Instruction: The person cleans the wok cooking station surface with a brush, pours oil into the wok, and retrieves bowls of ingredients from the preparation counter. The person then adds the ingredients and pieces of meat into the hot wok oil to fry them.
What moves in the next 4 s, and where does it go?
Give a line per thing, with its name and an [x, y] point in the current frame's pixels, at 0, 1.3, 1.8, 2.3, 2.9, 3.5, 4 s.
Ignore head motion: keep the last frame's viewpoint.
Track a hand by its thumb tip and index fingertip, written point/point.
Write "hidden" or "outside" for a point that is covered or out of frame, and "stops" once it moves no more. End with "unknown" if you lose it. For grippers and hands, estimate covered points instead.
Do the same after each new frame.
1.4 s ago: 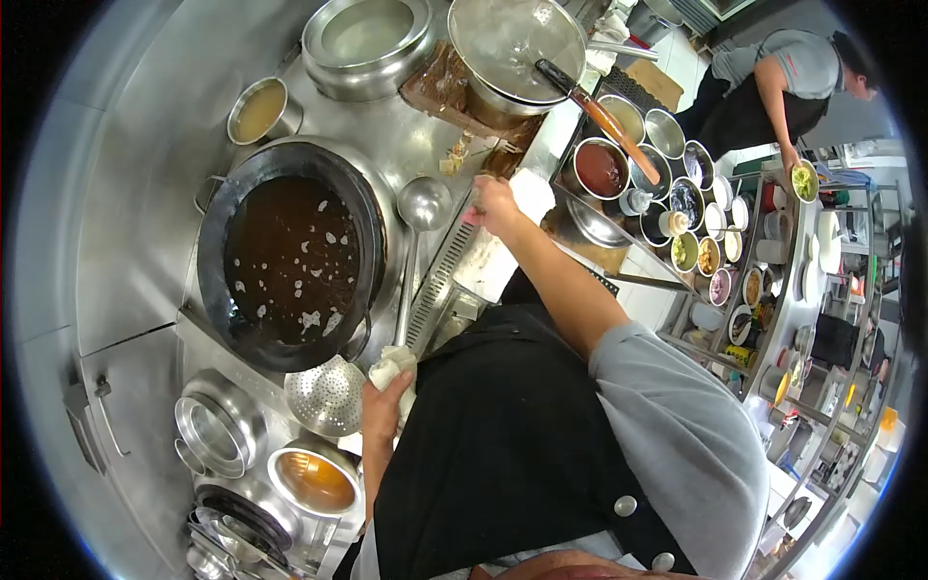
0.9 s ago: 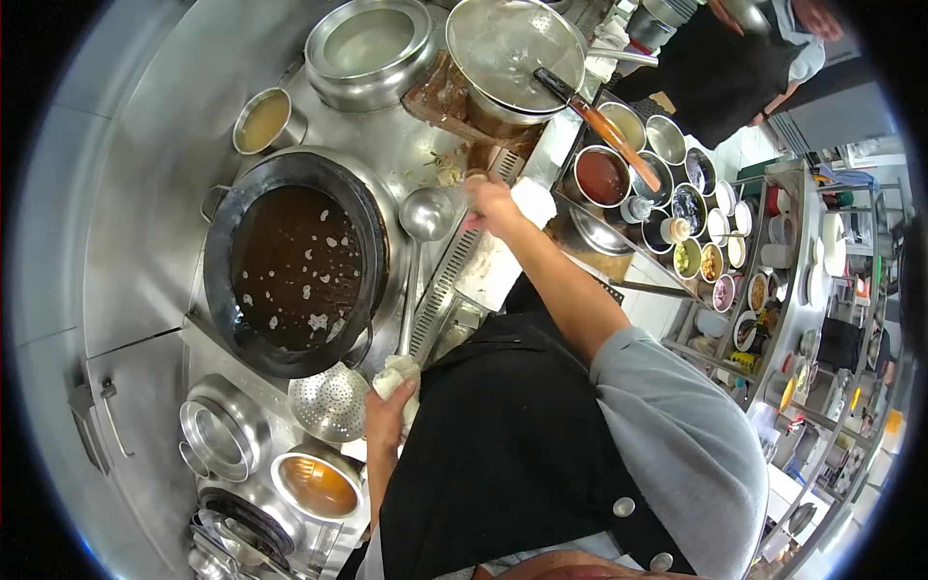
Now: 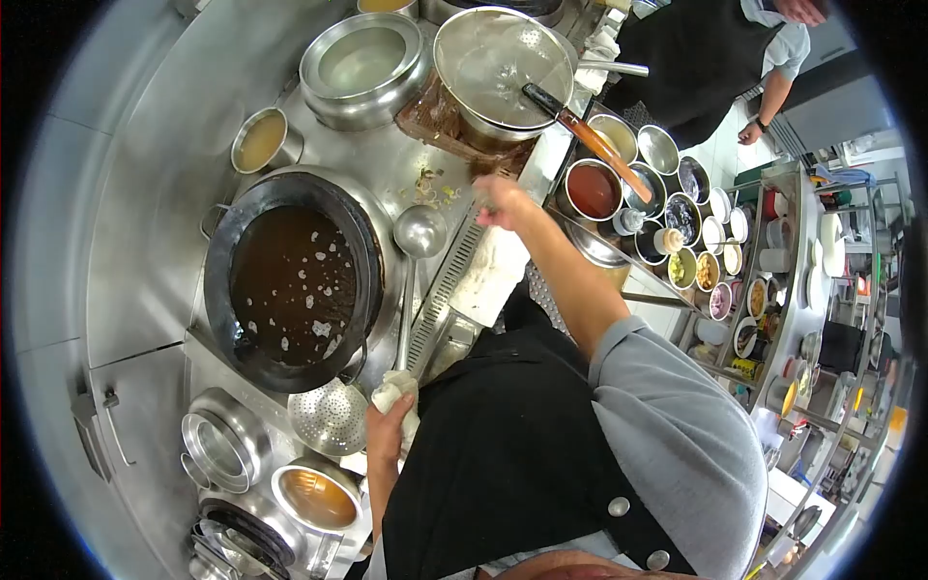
bamboo wok brush: [484, 174] [449, 181] [437, 167] [422, 227] [482, 216] [421, 162] [336, 153]
long steel ladle with wooden grip: [409, 293] [409, 293] [434, 309] [402, 308] [382, 303] [388, 294] [385, 282]
rolled white cloth: [396, 394] [415, 400] [414, 425] [391, 410] [351, 376] [359, 333] [353, 307]
left hand: [409, 393]/[405, 378] [422, 393]/[417, 382] [392, 424]/[410, 371] [397, 428]/[356, 345] [374, 358]/[346, 347] [368, 314]/[340, 312] [354, 293]/[323, 290]
right hand: [480, 178]/[476, 180] [464, 189]/[468, 179] [445, 182]/[451, 167] [436, 234]/[436, 231] [462, 224]/[466, 222] [432, 179]/[434, 169] [342, 142]/[345, 135]

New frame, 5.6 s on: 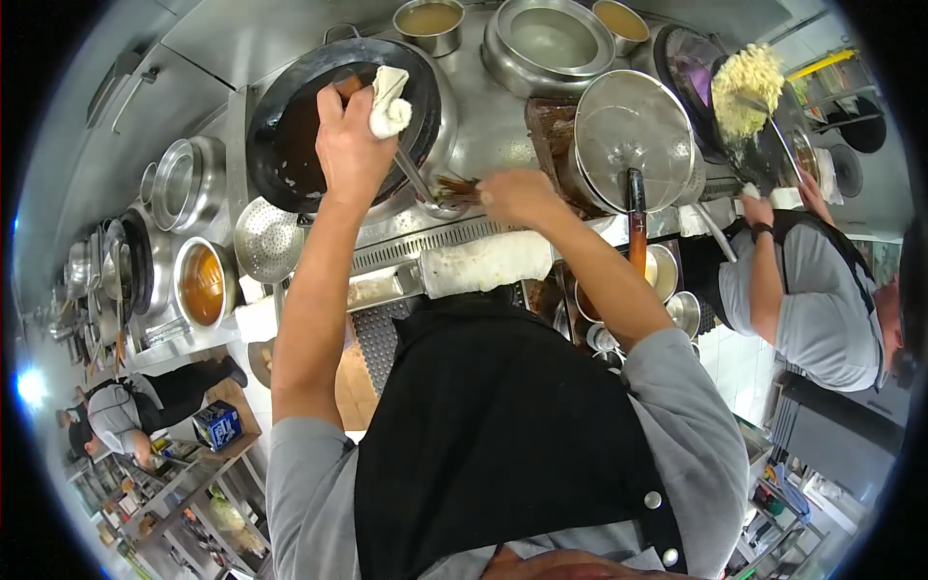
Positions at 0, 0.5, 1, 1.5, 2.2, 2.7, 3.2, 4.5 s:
bamboo wok brush: [467, 190] [472, 218] [458, 191] [463, 209] [420, 217] [415, 209] [408, 217] [379, 243]
long steel ladle with wooden grip: [410, 171] [402, 195] [377, 209] [354, 213] [349, 231] [339, 224] [345, 223] [298, 247]
rolled white cloth: [389, 103] [385, 149] [354, 152] [338, 158] [350, 156] [317, 163] [335, 146] [286, 183]
left hand: [389, 111]/[378, 85] [388, 148]/[371, 127] [354, 165]/[337, 139] [336, 168]/[318, 145] [344, 168]/[327, 140] [319, 174]/[303, 150] [330, 163]/[316, 136] [285, 193]/[266, 171]
right hand: [493, 200]/[492, 189] [493, 207]/[491, 220] [475, 201]/[483, 195] [484, 216]/[484, 211] [447, 222]/[447, 216] [431, 205]/[438, 200] [430, 211]/[432, 205] [389, 231]/[407, 227]

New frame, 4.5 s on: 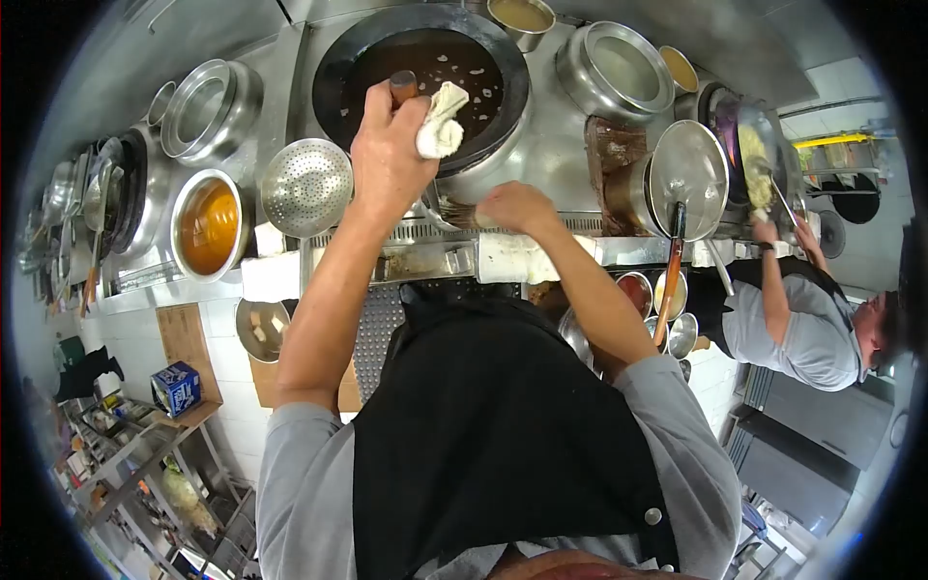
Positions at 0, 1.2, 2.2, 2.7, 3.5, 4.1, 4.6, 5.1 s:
bamboo wok brush: [468, 216] [521, 216] [594, 215] [567, 198] [572, 209] [576, 218] [576, 218] hidden
long steel ladle with wooden grip: [432, 196] [332, 218] [261, 268] [409, 220] [472, 236] [513, 297] [559, 489] [624, 563]
rolled white cloth: [441, 122] [292, 203] [154, 353] [254, 235] [405, 258] [443, 373] [460, 390] [570, 510]
left hand: [427, 132]/[427, 99] [305, 196]/[283, 183] [152, 331]/[144, 317] [275, 214]/[252, 189] [435, 259]/[419, 238] [451, 396]/[448, 366] [460, 400]/[466, 379] [565, 512]/[577, 506]
right hand: [489, 206]/[498, 207] [520, 205]/[535, 220] [604, 211]/[609, 205] [574, 223]/[587, 211] [562, 239]/[581, 234] [496, 346]/[494, 329] [545, 532]/[541, 512] outside/[593, 574]

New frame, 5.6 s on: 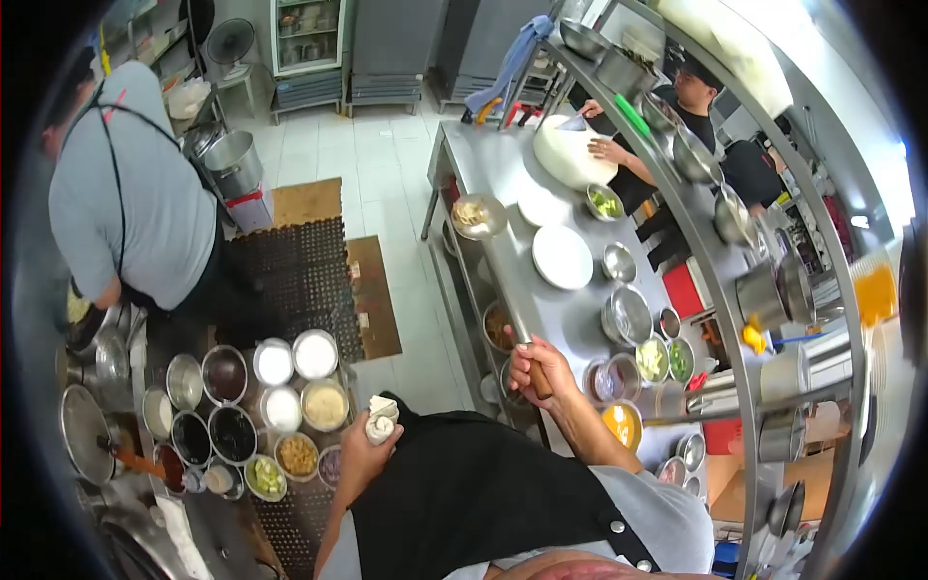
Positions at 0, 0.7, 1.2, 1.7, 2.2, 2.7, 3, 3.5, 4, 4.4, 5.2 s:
long steel ladle with wooden grip: [506, 294] [544, 118] [515, 125] [517, 122] [521, 173] [474, 247] [461, 287] [338, 389] outside [146, 563] [76, 451]
rolled white cloth: [381, 420] [345, 271] [351, 239] [353, 249] [342, 301] [353, 432] [401, 466] [366, 566] outside outside hidden
left hand: [398, 423]/[381, 411] [362, 275]/[343, 271] [367, 243]/[347, 236] [367, 255]/[349, 246] [363, 310]/[347, 299] [369, 436]/[351, 424] [412, 470]/[394, 465] [381, 564]/[362, 566] outside outside outside
right hand: [522, 342]/[508, 328] [542, 124]/[538, 124] [516, 128]/[518, 124] [513, 125]/[519, 123] [495, 189]/[498, 191] [467, 290]/[467, 293] [474, 340]/[470, 338] [418, 489]/[415, 479] outside outside [91, 503]/[90, 492]

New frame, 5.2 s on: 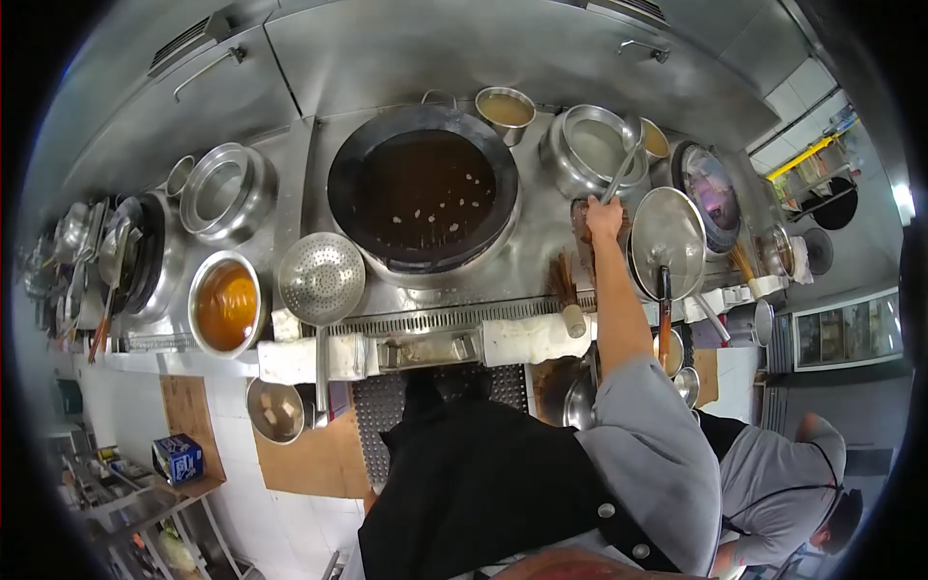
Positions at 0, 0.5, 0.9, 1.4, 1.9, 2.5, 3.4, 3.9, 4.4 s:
long steel ladle with wooden grip: [621, 174] [598, 119] [591, 153] [614, 167] [592, 113] [548, 284] [539, 311] stops
rolled white cloth: hidden hidden hidden hidden [382, 474] [327, 445] [302, 473] [367, 489] [442, 499]
left hand: [385, 480]/[375, 478] [353, 449]/[346, 448] [368, 451]/[364, 448] [389, 462]/[382, 463] [401, 471]/[389, 474] [337, 440]/[337, 443] [312, 466]/[308, 468] [345, 462]/[346, 454] [441, 506]/[449, 499]
right hand: [590, 192]/[599, 197] [585, 142]/[585, 148] [582, 153]/[585, 157] [596, 173]/[598, 176] [587, 124]/[591, 128] [523, 323]/[540, 301] [495, 472]/[495, 469] outside/[491, 579] [364, 576]/[364, 573]

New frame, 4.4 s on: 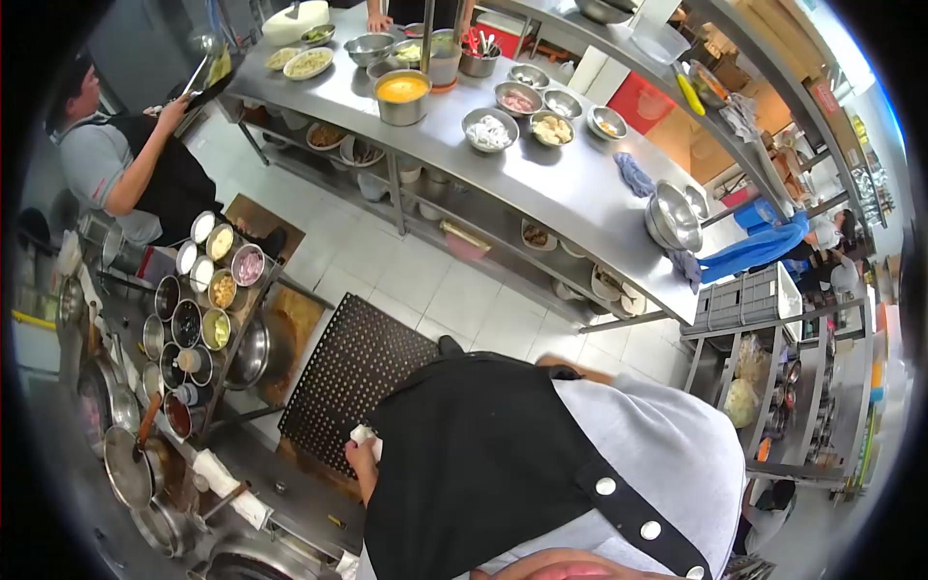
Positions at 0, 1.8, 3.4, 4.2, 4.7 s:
small steel bowl for pale food chunks: [551, 130] [555, 142] outside [183, 546] [372, 268]
left hand: [371, 435]/[362, 432] [463, 315]/[450, 306] [463, 443]/[471, 437] [463, 489]/[468, 482] [422, 530]/[426, 523]
right hand: [536, 365]/[536, 365] [563, 151]/[562, 156] outside/[199, 579] [170, 532]/[174, 526] [387, 257]/[394, 258]

